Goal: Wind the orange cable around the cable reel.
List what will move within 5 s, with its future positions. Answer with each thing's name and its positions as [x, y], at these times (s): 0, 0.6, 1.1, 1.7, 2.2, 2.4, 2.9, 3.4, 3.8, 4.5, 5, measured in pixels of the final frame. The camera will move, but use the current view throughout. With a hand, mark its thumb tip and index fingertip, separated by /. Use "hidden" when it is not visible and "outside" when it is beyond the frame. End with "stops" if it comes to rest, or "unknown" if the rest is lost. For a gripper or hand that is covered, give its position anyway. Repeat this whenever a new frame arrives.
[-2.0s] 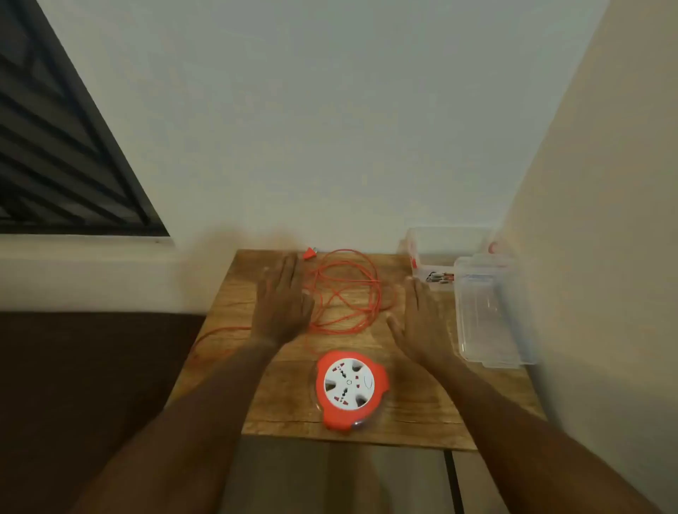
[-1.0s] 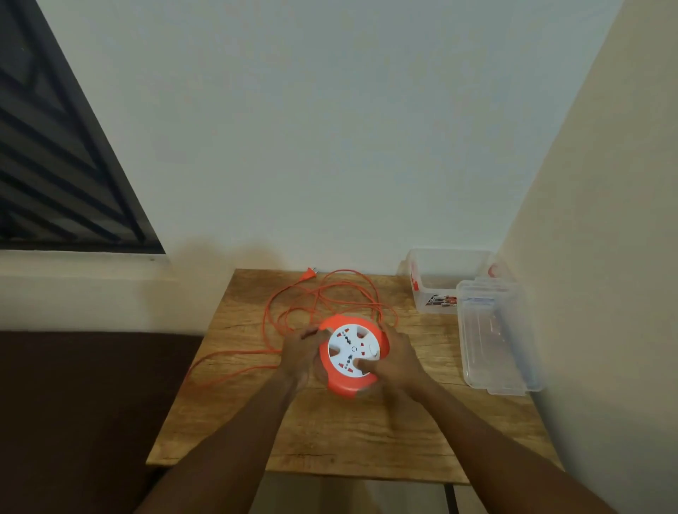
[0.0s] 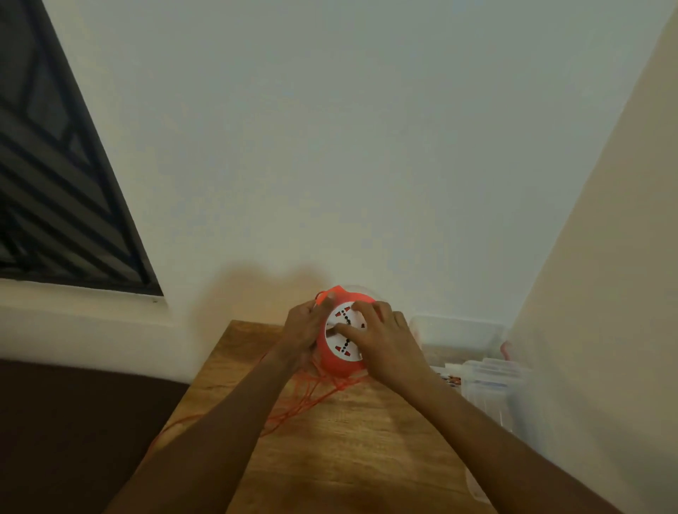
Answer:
orange and white cable reel: [347, 332] [328, 298] [342, 307] [324, 319] [322, 325] [328, 308] [320, 312] [317, 315] [319, 318] [314, 287] [307, 294]
orange cable with plug: [305, 396] [267, 376] [253, 395] [242, 406] [249, 404] [243, 397] [238, 397] [235, 397] [235, 399] [233, 398] [244, 405]
left hand: [337, 293]/[342, 306] [320, 261]/[327, 273] [325, 273]/[330, 291] [316, 276]/[324, 292] [322, 280]/[329, 299] [314, 275]/[321, 290] [310, 274]/[317, 294] [311, 273]/[320, 293] [316, 275]/[324, 293] [298, 251]/[306, 266] [304, 252]/[314, 266]
right hand: [356, 361]/[337, 326] [338, 319]/[319, 288] [331, 295]/[358, 290] [344, 340]/[318, 331] [335, 336]/[309, 329] [319, 318]/[322, 281] [342, 331]/[321, 316] [341, 328]/[302, 326] [337, 335]/[310, 324] [298, 312]/[312, 274] [337, 311]/[299, 303]

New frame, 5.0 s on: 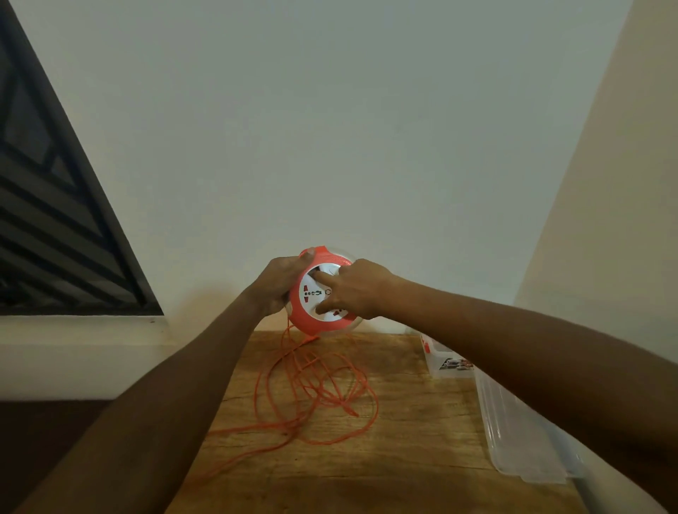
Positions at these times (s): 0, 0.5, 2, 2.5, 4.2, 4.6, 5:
orange and white cable reel: [324, 293] [333, 294] [346, 309] [346, 316] [331, 286] [335, 287] [338, 284]
left hand: [313, 253]/[323, 266] [323, 255]/[330, 265] [344, 268]/[349, 282] [352, 271]/[352, 290] [328, 238]/[328, 257] stops
right hand: [353, 307]/[314, 303] [330, 315]/[318, 276] [359, 324]/[338, 305] [369, 327]/[338, 321] [363, 302]/[323, 303] [356, 302]/[329, 288] [345, 299]/[324, 274]

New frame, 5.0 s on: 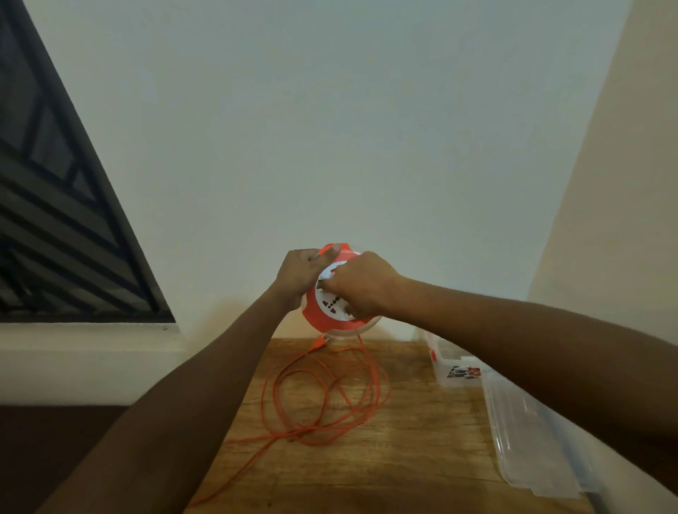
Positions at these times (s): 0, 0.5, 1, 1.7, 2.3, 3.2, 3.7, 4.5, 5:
orange and white cable reel: [341, 290] [353, 301] [339, 299] [345, 291] [338, 301] [340, 302] [343, 285] [341, 310] [343, 295]
orange cable with plug: [323, 399] [309, 391] [294, 389] [290, 362] [276, 380] [290, 375] [301, 359] [303, 379] [309, 360]
left hand: [335, 245]/[334, 265] [332, 265]/[329, 291] [331, 259]/[335, 274] [325, 253]/[330, 270] [331, 260]/[334, 276] [333, 258]/[338, 270] [321, 247]/[330, 263] [342, 262]/[342, 284] [333, 251]/[340, 263]
right hand: [348, 305]/[327, 281] [340, 310]/[366, 290] [363, 319]/[331, 313] [330, 296]/[339, 262] [366, 323]/[331, 315] [352, 323]/[326, 299] [339, 269]/[349, 258] [345, 331]/[323, 299] [356, 321]/[327, 292]

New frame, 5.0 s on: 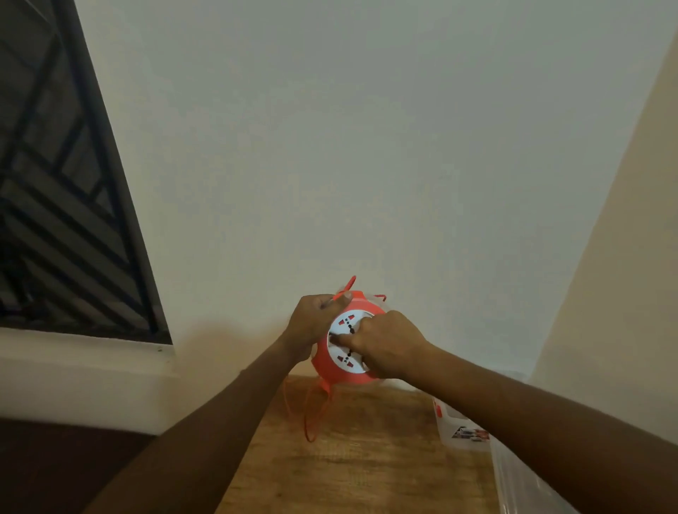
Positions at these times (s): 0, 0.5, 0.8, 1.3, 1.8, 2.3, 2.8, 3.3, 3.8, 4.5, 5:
orange and white cable reel: [352, 340] [355, 345] [353, 369] [336, 392] [315, 416] [310, 395] [312, 356] [329, 352] [342, 341] [325, 368] [333, 350]
orange cable with plug: [310, 408] [295, 407] [297, 415] [377, 336] [356, 295] [339, 475] [330, 475] [347, 474] [324, 475] [321, 486] [324, 487]
left hand: [346, 293]/[352, 306] [342, 301]/[344, 312] [347, 321]/[342, 344] [342, 342]/[336, 358] [324, 361]/[323, 373] [306, 343]/[308, 362] [306, 310]/[311, 328] [323, 305]/[329, 317] [320, 303]/[326, 319] [330, 318]/[330, 334] [326, 304]/[330, 321]
right hand: [363, 369]/[336, 335] [336, 348]/[354, 320] [368, 316]/[359, 300] [386, 287]/[385, 287] [383, 195]/[383, 200] [345, 310]/[337, 310] [338, 376]/[298, 364] [330, 374]/[318, 338] [333, 354]/[344, 338] [339, 387]/[327, 376] [325, 367]/[319, 327]

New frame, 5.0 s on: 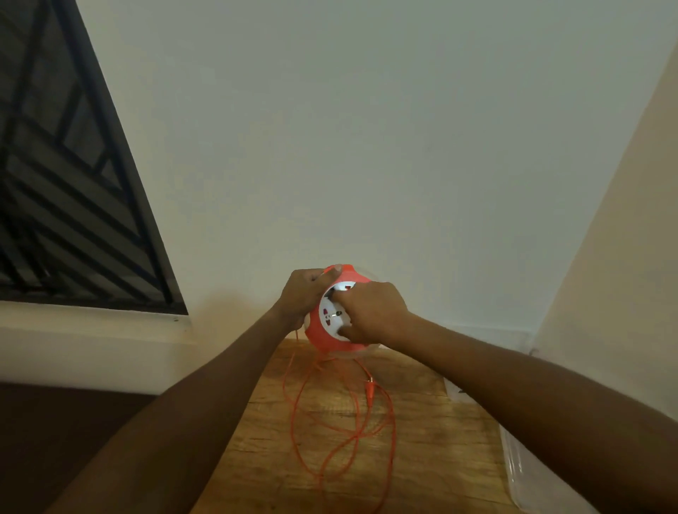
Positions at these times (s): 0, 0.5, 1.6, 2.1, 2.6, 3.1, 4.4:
orange and white cable reel: [344, 311] [350, 301] [358, 343] [372, 345] [365, 368] [361, 370] [366, 375]
orange cable with plug: [341, 432] [352, 434] [354, 438] [349, 444] [347, 444] [348, 445] [354, 462]
left hand: [337, 267]/[341, 284] [331, 261]/[337, 278] [363, 297]/[361, 316] [363, 303]/[357, 324] [363, 319]/[360, 335] [344, 309]/[350, 336] [343, 317]/[351, 341]
right hand: [338, 326]/[331, 289] [352, 324]/[360, 305] [364, 365]/[343, 328] [363, 359]/[375, 341] [361, 322]/[361, 321] [341, 309]/[355, 303] [344, 271]/[333, 264]

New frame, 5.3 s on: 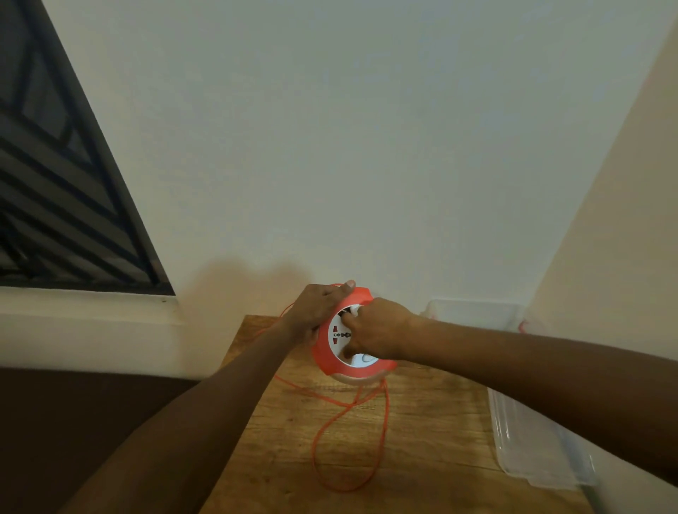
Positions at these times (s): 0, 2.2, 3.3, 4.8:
orange and white cable reel: [354, 335] [351, 310] [353, 326] [353, 322]
left hand: [350, 281]/[354, 303] [342, 260]/[343, 283] [349, 272]/[349, 298] [349, 272]/[349, 298]
right hand: [373, 353]/[342, 351] [350, 329]/[335, 299] [376, 347]/[347, 341] [381, 336]/[349, 333]

